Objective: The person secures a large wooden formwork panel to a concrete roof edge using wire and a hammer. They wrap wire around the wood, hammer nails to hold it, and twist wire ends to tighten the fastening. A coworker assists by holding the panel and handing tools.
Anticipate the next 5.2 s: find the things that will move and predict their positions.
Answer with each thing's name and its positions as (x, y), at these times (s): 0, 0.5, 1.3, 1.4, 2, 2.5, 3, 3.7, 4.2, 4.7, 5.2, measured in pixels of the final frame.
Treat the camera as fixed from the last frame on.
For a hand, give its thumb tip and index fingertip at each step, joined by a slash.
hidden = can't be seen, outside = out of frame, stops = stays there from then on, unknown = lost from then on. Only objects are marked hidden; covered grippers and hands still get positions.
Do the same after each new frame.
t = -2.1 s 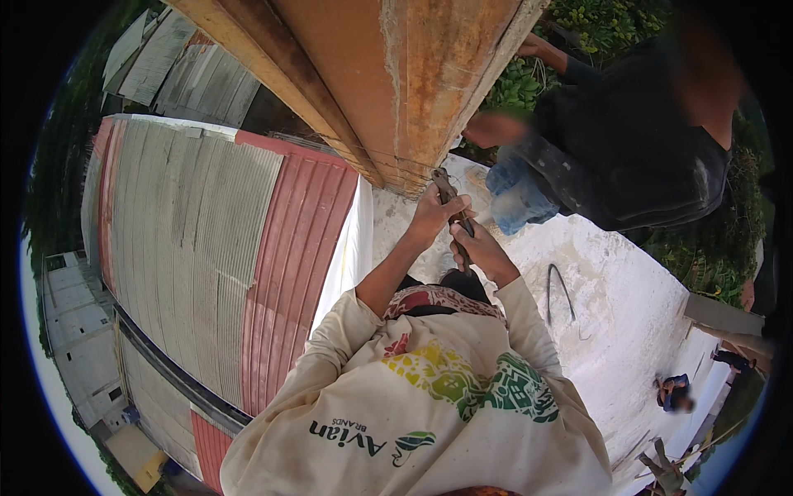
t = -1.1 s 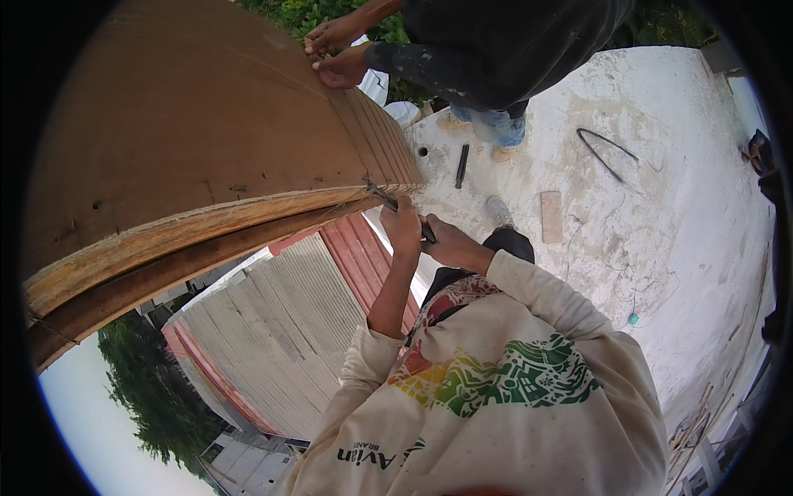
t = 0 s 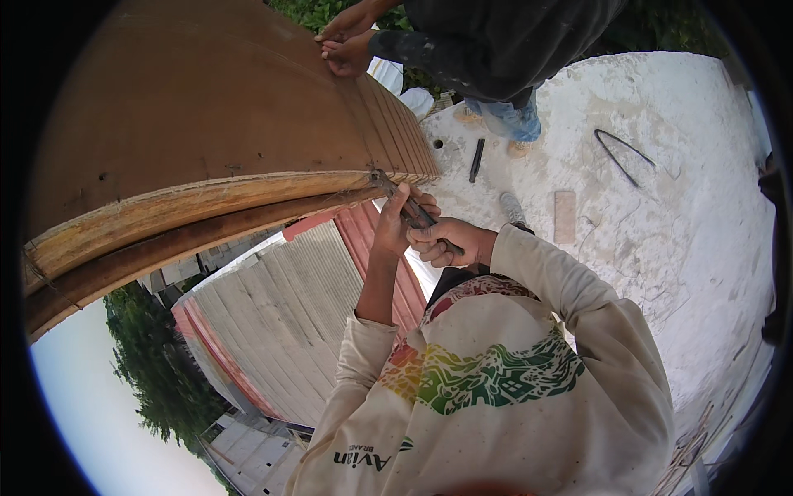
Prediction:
rusty metal pincers: (413, 211) (409, 212) (385, 213) (403, 219) (407, 203) (411, 198) (404, 196) (398, 191) (398, 188) (412, 205) (405, 194)
left hand: (400, 183)/(419, 197) (409, 179)/(408, 197) (388, 183)/(390, 191) (401, 189)/(405, 196) (394, 175)/(408, 186) (400, 167)/(407, 181) (405, 173)/(406, 179) (417, 189)/(407, 184) (415, 183)/(409, 183) (397, 170)/(407, 183) (398, 171)/(411, 186)
right hand: (412, 233)/(430, 238) (417, 213)/(419, 239) (374, 205)/(366, 223) (399, 221)/(398, 242) (428, 219)/(424, 242) (435, 231)/(446, 213) (420, 215)/(425, 208) (411, 209)/(406, 194) (409, 204)/(404, 191) (417, 229)/(427, 237) (427, 218)/(431, 208)

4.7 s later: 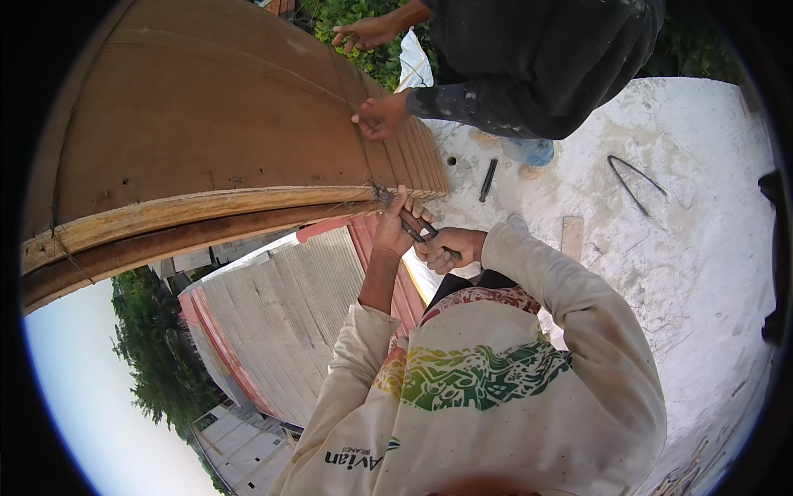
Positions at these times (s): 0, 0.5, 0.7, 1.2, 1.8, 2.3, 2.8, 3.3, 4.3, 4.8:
rusty metal pincers: (413, 222) (409, 210) (409, 210) (407, 210) (407, 209) (406, 213) (396, 234) (385, 236) (387, 234) (401, 280)
left hand: (401, 186)/(409, 200) (404, 187)/(415, 203) (408, 195)/(419, 212) (406, 195)/(417, 209) (406, 196)/(410, 203) (410, 198)/(407, 209) (390, 203)/(398, 214) (394, 204)/(393, 217) (352, 224)/(356, 220) (368, 201)/(396, 193)
right hand: (415, 245)/(425, 253) (429, 235)/(434, 226) (427, 229)/(433, 221) (426, 228)/(429, 221) (425, 226)/(425, 217) (414, 239)/(422, 237) (390, 257)/(398, 264) (372, 267)/(370, 265) (382, 268)/(366, 264) (424, 321)/(407, 319)

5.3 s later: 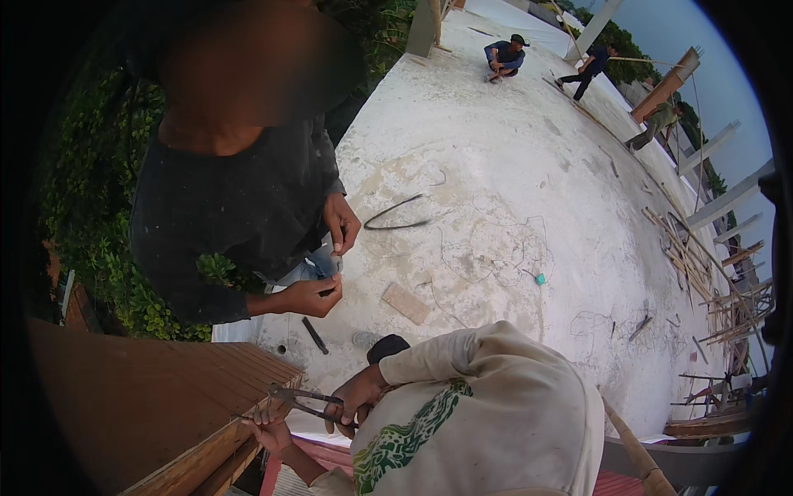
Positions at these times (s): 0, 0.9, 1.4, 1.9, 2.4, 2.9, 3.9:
rusty metal pincers: (310, 402) (313, 373) (336, 345) (348, 348) (371, 335) (434, 305) (449, 309)
left hand: (242, 423)/(249, 417) (340, 225)/(352, 222) (286, 338)/(274, 334) (251, 393)/(241, 393) (231, 405)/(237, 396) (243, 424)/(247, 419) (230, 429)/(229, 426)
right hand: (347, 426)/(334, 432) (356, 391)/(337, 394) (377, 374)/(352, 373) (384, 381)/(361, 379) (397, 369)/(376, 366) (425, 350)/(405, 343) (441, 346)/(423, 338)

